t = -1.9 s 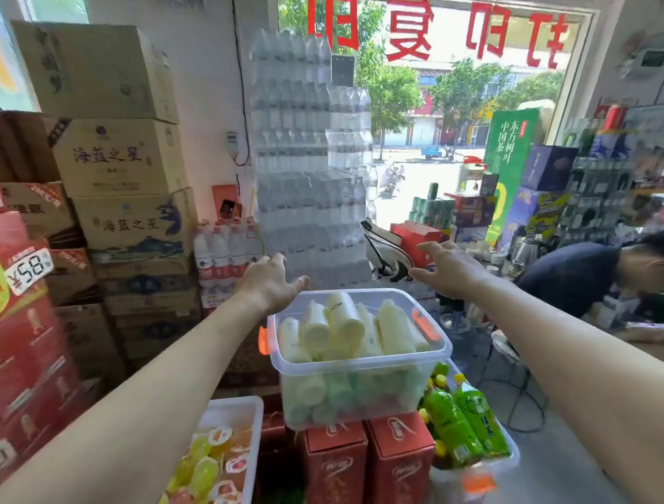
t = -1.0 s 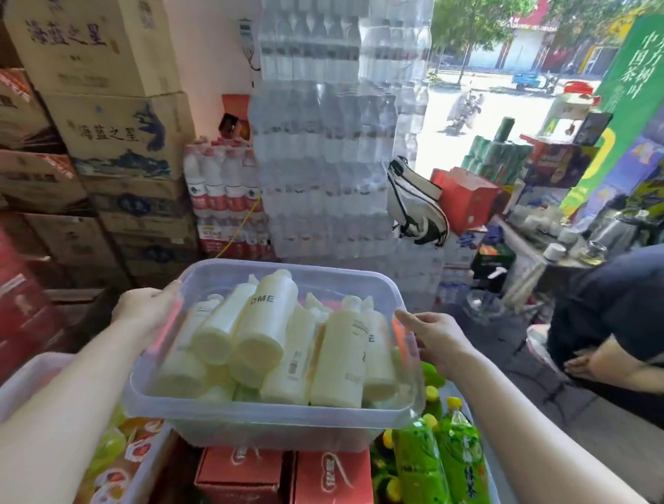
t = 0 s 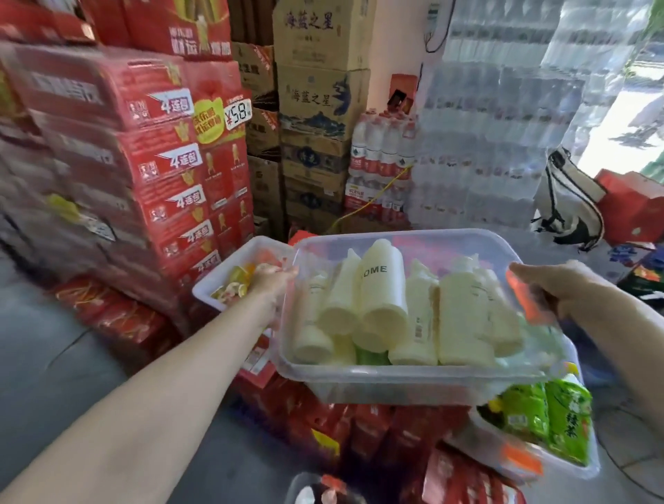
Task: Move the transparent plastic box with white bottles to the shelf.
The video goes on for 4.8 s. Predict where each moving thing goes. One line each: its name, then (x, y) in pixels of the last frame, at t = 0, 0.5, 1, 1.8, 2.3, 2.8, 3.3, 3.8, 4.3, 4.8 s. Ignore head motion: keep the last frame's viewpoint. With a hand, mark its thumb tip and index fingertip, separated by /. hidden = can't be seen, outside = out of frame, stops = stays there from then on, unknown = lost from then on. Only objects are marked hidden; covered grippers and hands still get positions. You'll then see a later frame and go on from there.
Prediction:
transparent plastic box of white bottles: (417, 317) (174, 459) (46, 499) outside outside outside outside outside outside outside
white ZYOME pump bottle: (464, 315) (211, 467) (102, 459) (4, 310) outside outside outside outside outside outside
white ZYOME pump bottle: (382, 286) (148, 430) (26, 494) outside outside outside outside outside outside outside
left hand: (297, 264)/(290, 269) outside outside outside outside outside outside outside outside outside
right hand: (505, 271)/(523, 288) (269, 401)/(279, 417) (129, 390)/(145, 395) (29, 271)/(47, 279) outside/(4, 224) outside outside outside outside outside

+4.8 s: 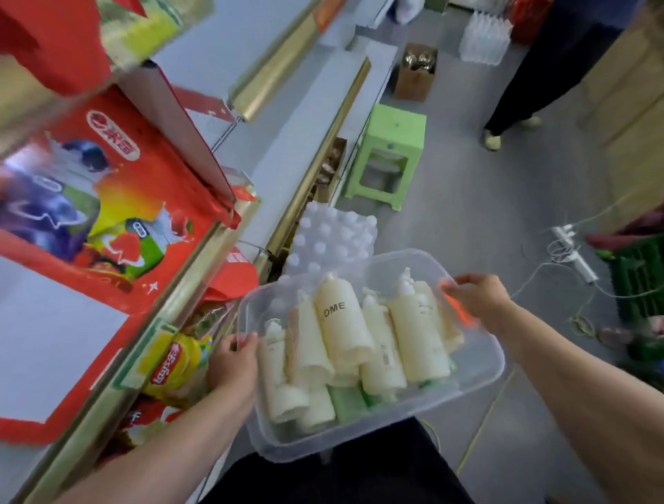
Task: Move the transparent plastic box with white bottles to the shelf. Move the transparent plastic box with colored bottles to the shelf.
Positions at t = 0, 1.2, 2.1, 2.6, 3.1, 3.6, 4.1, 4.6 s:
transparent plastic box of white bottles: (368, 351) (344, 224) (339, 229) (336, 242) (336, 242) hidden hidden hidden
white ZYOME pump bottle: (418, 330) (364, 192) (366, 195) (369, 196) (369, 196) hidden hidden hidden
white ZYOME pump bottle: (343, 320) (288, 243) (275, 268) (270, 260) (270, 260) hidden hidden hidden
left hand: (251, 333)/(252, 343) (280, 288)/(278, 291) (285, 292)/(275, 305) (301, 300)/(284, 328) outside unknown
right hand: (442, 282)/(450, 289) (342, 155)/(347, 154) (343, 158)/(349, 159) (326, 168)/(312, 156) outside unknown

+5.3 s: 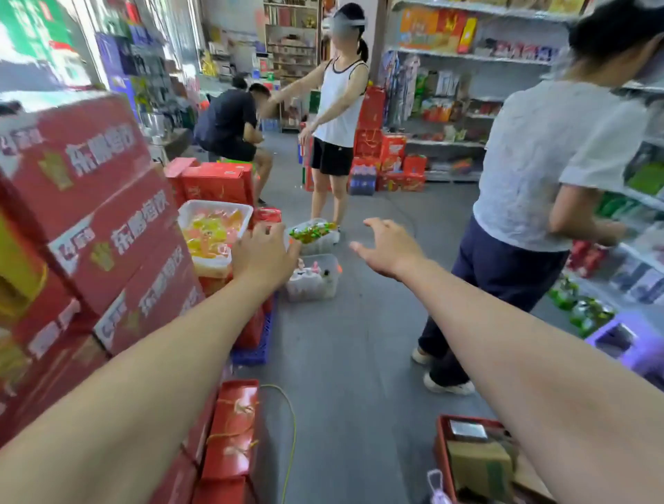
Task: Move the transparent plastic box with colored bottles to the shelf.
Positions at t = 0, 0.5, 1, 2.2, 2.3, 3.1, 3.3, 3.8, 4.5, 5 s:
transparent plastic box of colored bottles: (311, 277) (311, 277) (311, 277) (311, 277) (311, 277) (309, 276) (312, 275) (322, 254) (327, 247) (339, 279)
left hand: (294, 241)/(280, 229) (303, 165)/(293, 159) (302, 147)/(296, 147) (282, 245)/(279, 252) (282, 251)/(281, 258) (288, 257)/(284, 269) (289, 260)/(286, 268) (296, 246)/(296, 253) (325, 250)/(329, 260) (363, 275)/(377, 303)
right hand: (353, 242)/(366, 223) (343, 167)/(353, 158) (337, 150)/(344, 146) (329, 240)/(332, 245) (328, 246)/(332, 251) (332, 262)/(335, 266) (333, 260)/(337, 263) (335, 233)/(340, 235) (314, 221)/(319, 219) (306, 252)/(309, 243)

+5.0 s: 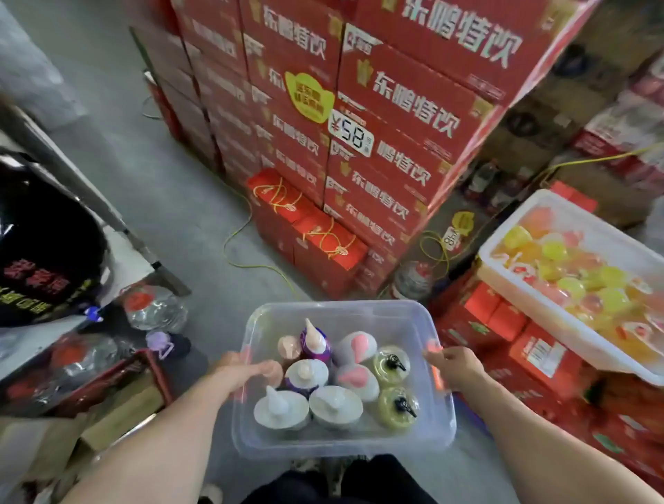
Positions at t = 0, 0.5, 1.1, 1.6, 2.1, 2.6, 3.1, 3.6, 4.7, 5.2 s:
transparent plastic box of colored bottles: (343, 378) (249, 248) (189, 151) (143, 113) (80, 61) (47, 20) outside outside outside outside
left hand: (285, 361)/(249, 367) (176, 250)/(161, 255) (103, 131)/(101, 155) (69, 89)/(62, 103) (4, 28)/outside outside outside outside outside outside
right hand: (425, 354)/(440, 372) (307, 206)/(314, 208) (229, 103)/(233, 103) (169, 58)/(178, 64) (106, 11)/(109, 5) outside outside outside outside outside

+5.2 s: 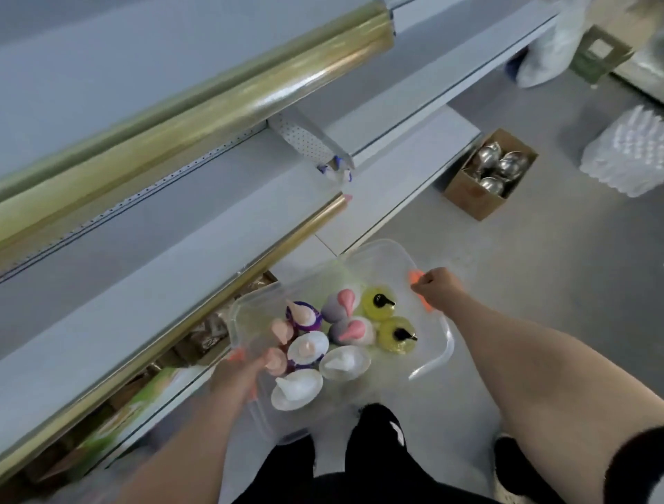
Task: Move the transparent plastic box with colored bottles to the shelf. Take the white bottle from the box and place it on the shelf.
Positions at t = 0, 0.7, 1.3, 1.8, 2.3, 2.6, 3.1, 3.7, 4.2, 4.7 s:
transparent plastic box of colored bottles: (340, 338) (353, 311) (351, 308) (316, 318) stops
left hand: (276, 348)/(258, 363) (308, 339)/(287, 357) (301, 343)/(271, 361) outside unknown
right hand: (414, 289)/(419, 292) (395, 252)/(402, 256) (393, 257)/(392, 256) (133, 325)/(106, 286) unknown

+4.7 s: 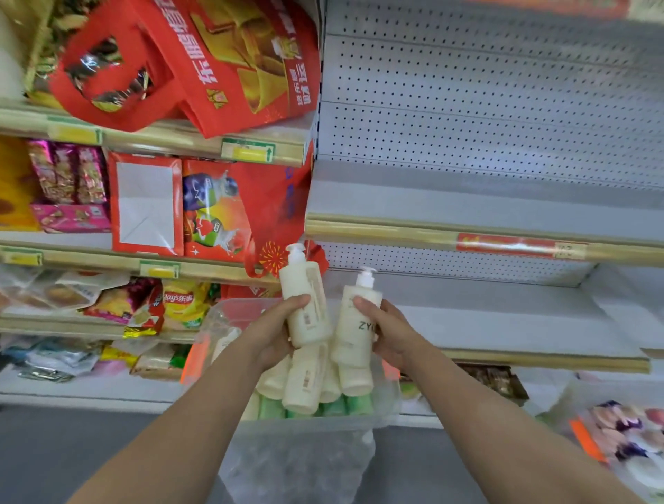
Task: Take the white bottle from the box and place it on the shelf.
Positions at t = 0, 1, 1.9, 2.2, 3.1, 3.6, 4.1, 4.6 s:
white ZYOME pump bottle: (356, 323) (422, 158) (372, 138) (353, 133) (354, 130) (357, 129) (368, 103) (368, 103)
white ZYOME pump bottle: (305, 299) (349, 174) (340, 164) (336, 163) (341, 162) (343, 163) (356, 161) (382, 148)
left hand: (313, 301)/(311, 298) (363, 167)/(360, 178) (351, 169)/(343, 171) (346, 167)/(339, 171) (351, 167)/(344, 167) (353, 166)/(343, 166) (365, 165)/(357, 165) (370, 148)/(347, 153)
right hand: (352, 302)/(354, 301) (421, 147)/(413, 154) (362, 145)/(370, 138) (339, 143)/(351, 133) (337, 140)/(352, 133) (336, 142)/(355, 136) (362, 131)/(356, 148) (378, 140)/(383, 137)

